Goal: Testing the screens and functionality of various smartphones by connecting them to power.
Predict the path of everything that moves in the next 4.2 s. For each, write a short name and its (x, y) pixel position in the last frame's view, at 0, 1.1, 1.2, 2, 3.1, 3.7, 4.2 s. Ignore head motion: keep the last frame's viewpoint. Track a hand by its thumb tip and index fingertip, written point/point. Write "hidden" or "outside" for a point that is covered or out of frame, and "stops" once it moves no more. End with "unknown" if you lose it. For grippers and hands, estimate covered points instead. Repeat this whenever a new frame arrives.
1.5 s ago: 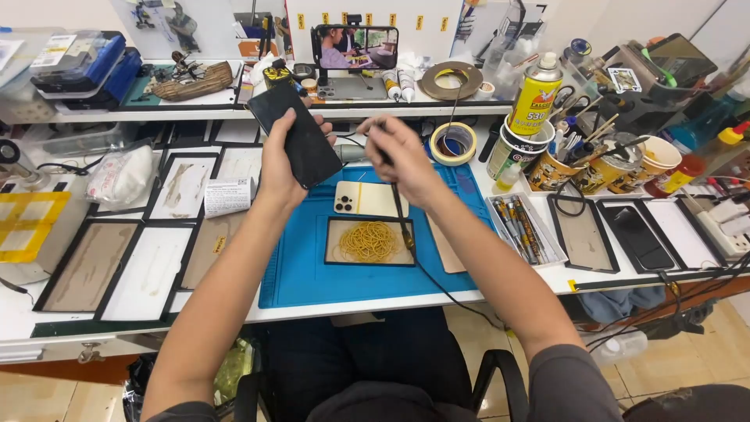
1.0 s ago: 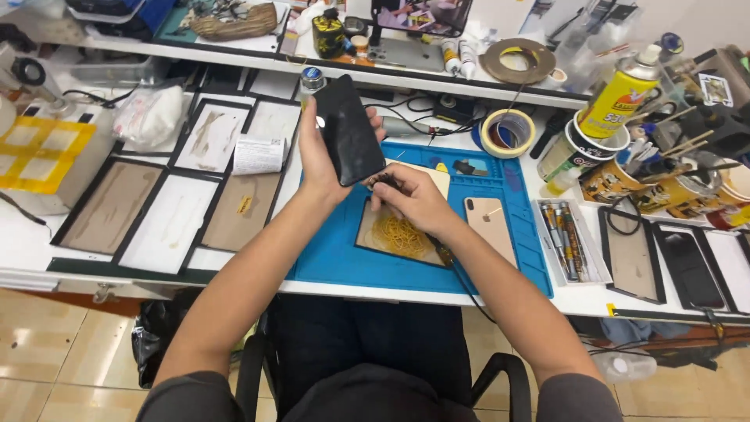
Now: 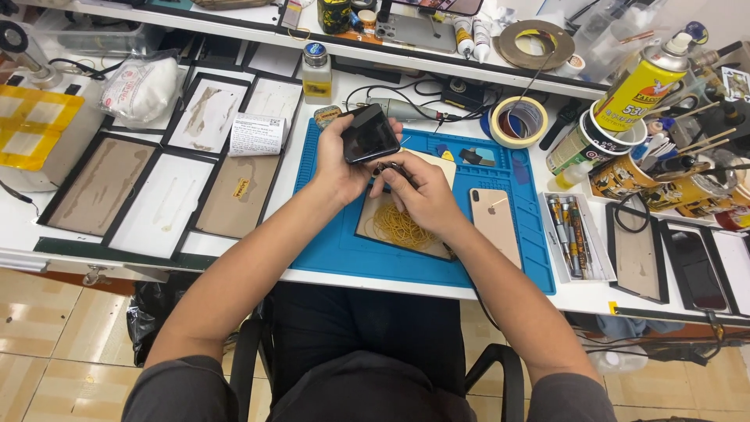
black OPPO smartphone: (369, 135) (360, 121) (359, 121) (348, 114) (342, 109) (344, 104) (347, 110)
black multi-head charging cable: (448, 250) (447, 250) (446, 250) (451, 257) (446, 268) stops
left hand: (352, 117)/(384, 118) (346, 99)/(374, 98) (345, 98)/(372, 96) (332, 89)/(359, 85) (337, 94)/(334, 73) (324, 85)/(335, 57) (309, 101)/(367, 88)
right hand: (384, 170)/(370, 160) (386, 175)/(366, 166) (386, 173)/(364, 165) (373, 183)/(361, 191) (379, 178)/(363, 178) (385, 165)/(373, 174) (382, 163)/(374, 178)

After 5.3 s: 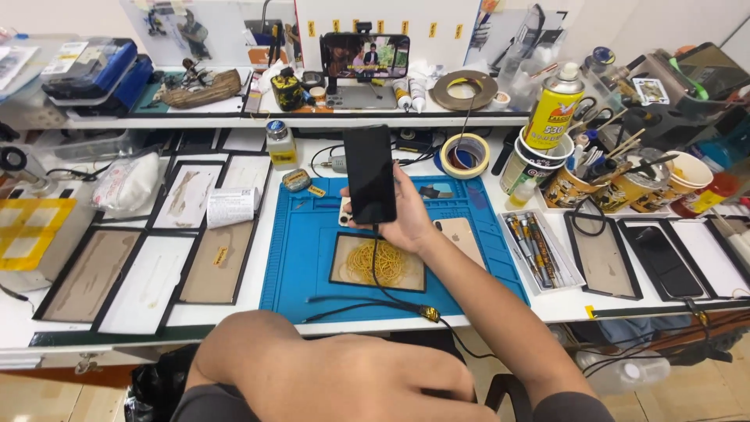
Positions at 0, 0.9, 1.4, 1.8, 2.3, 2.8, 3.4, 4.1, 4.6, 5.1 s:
black multi-head charging cable: (428, 313) (424, 314) (428, 316) (427, 316) (428, 316) (430, 318) (430, 318) (430, 319) (430, 328) (429, 330)

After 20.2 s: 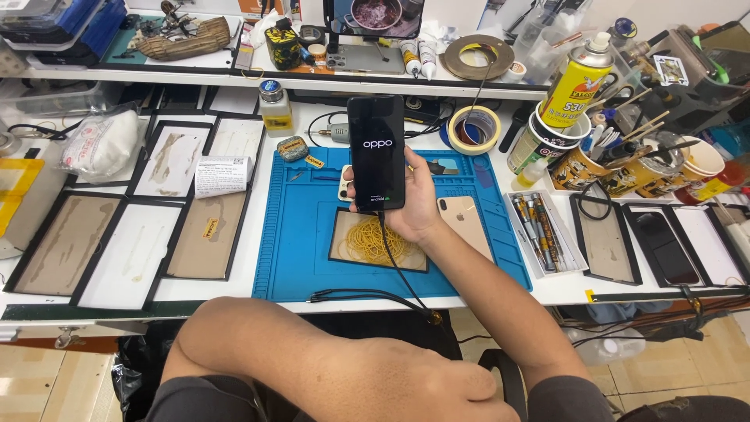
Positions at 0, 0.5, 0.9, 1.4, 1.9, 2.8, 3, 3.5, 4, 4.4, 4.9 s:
black OPPO smartphone: (377, 154) (378, 152) (382, 147) (375, 151) (373, 151) (357, 160) (365, 156) (372, 163) stops
left hand: outside outside (342, 78)/(359, 91) (337, 131)/(371, 153) (341, 125)/(365, 153) (335, 133)/(371, 130) (348, 132)/(378, 124) (367, 131)/(377, 127) stops
right hand: (403, 146)/(353, 157) (403, 142)/(354, 152) (408, 135)/(360, 145) (407, 138)/(372, 137) (400, 140)/(370, 143) (445, 131)/(416, 169) (608, 153)/(590, 157) outside outside (738, 251)/outside outside

